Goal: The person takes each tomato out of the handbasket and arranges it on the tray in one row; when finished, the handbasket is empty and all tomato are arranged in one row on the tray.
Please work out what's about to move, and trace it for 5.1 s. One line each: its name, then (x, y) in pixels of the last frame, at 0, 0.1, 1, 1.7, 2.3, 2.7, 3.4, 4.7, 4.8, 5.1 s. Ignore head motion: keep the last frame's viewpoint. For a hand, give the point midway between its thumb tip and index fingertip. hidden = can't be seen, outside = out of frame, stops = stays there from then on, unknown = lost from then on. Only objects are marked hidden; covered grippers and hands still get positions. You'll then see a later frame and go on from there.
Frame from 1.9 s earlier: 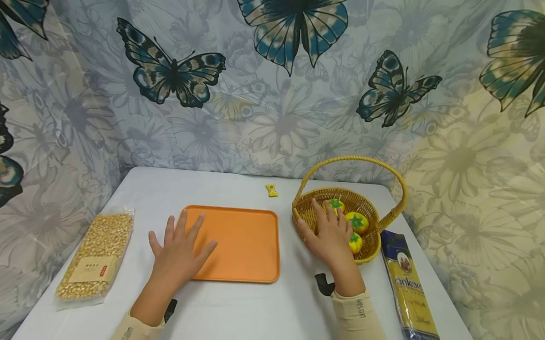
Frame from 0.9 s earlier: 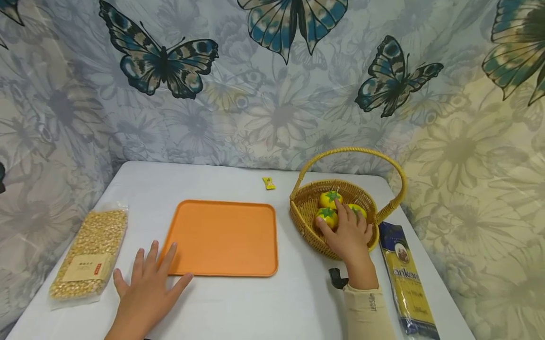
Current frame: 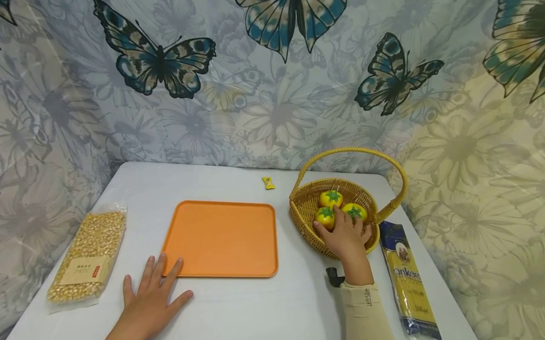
yellow-red tomato: (325, 218) (325, 218) (326, 217) (328, 214) (324, 210) (315, 206) (297, 205) (272, 216) (271, 217) (268, 219)
right hand: (333, 214) (333, 215) (334, 216) (338, 212) (333, 208) (324, 205) (306, 204) (278, 216) stops

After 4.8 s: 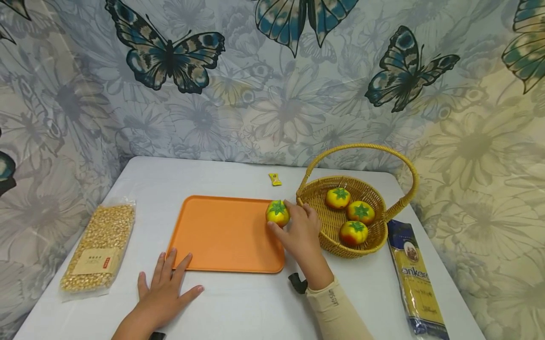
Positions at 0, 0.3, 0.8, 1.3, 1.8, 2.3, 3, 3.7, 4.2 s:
yellow-red tomato: (278, 213) (275, 216) (274, 219) (273, 220) (273, 221) stops
right hand: (284, 213) (283, 215) (281, 219) (280, 220) (280, 220) (279, 220) (282, 219) (288, 216) (303, 209)

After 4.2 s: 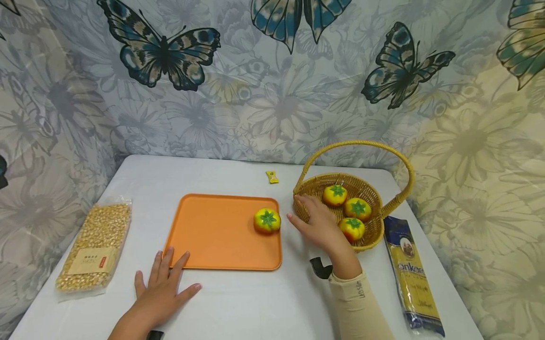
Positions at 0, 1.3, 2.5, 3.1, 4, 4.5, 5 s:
right hand: (300, 206) (338, 184) (346, 184) (343, 186) (343, 187) (343, 183) (345, 179)

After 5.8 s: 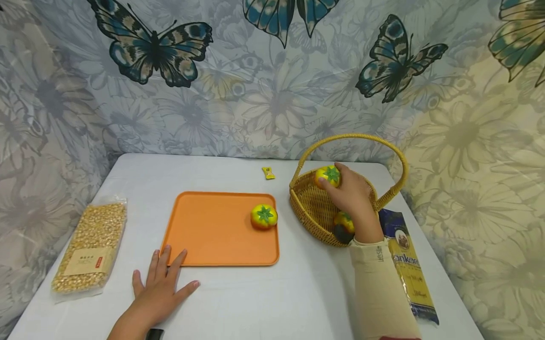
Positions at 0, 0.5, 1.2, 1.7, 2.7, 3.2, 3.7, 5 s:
yellow-red tomato: (327, 178) (310, 183) (271, 195) (250, 201) (238, 216) stops
right hand: (336, 169) (318, 176) (277, 189) (254, 195) (240, 210) (240, 209) (240, 208) (299, 185)

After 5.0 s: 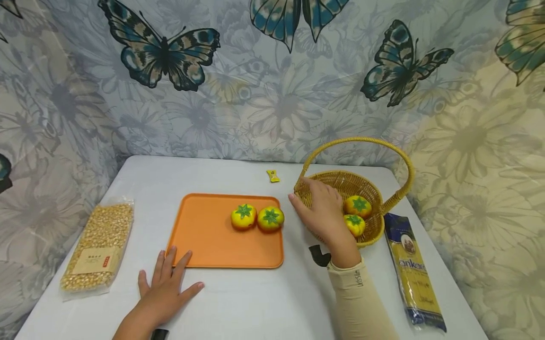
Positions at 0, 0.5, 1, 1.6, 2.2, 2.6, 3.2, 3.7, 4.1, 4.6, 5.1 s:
yellow-red tomato: (353, 226) (353, 226) (353, 226) (349, 226) (349, 224) (348, 224) (349, 223) (351, 219) (345, 212) (315, 202) (275, 195)
right hand: (303, 187) (335, 189) (353, 199) (358, 215) (354, 215) (354, 215) (354, 213) (357, 208) (351, 202) (317, 193) (277, 187)

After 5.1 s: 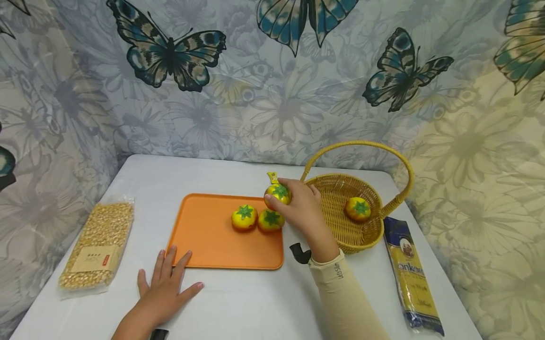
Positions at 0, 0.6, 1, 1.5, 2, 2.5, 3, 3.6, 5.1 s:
yellow-red tomato: (278, 196) (238, 198) (223, 204) (218, 214) stops
right hand: (280, 188) (239, 191) (223, 198) (219, 210) (218, 212) (227, 199) (274, 180) (322, 181) (358, 196)

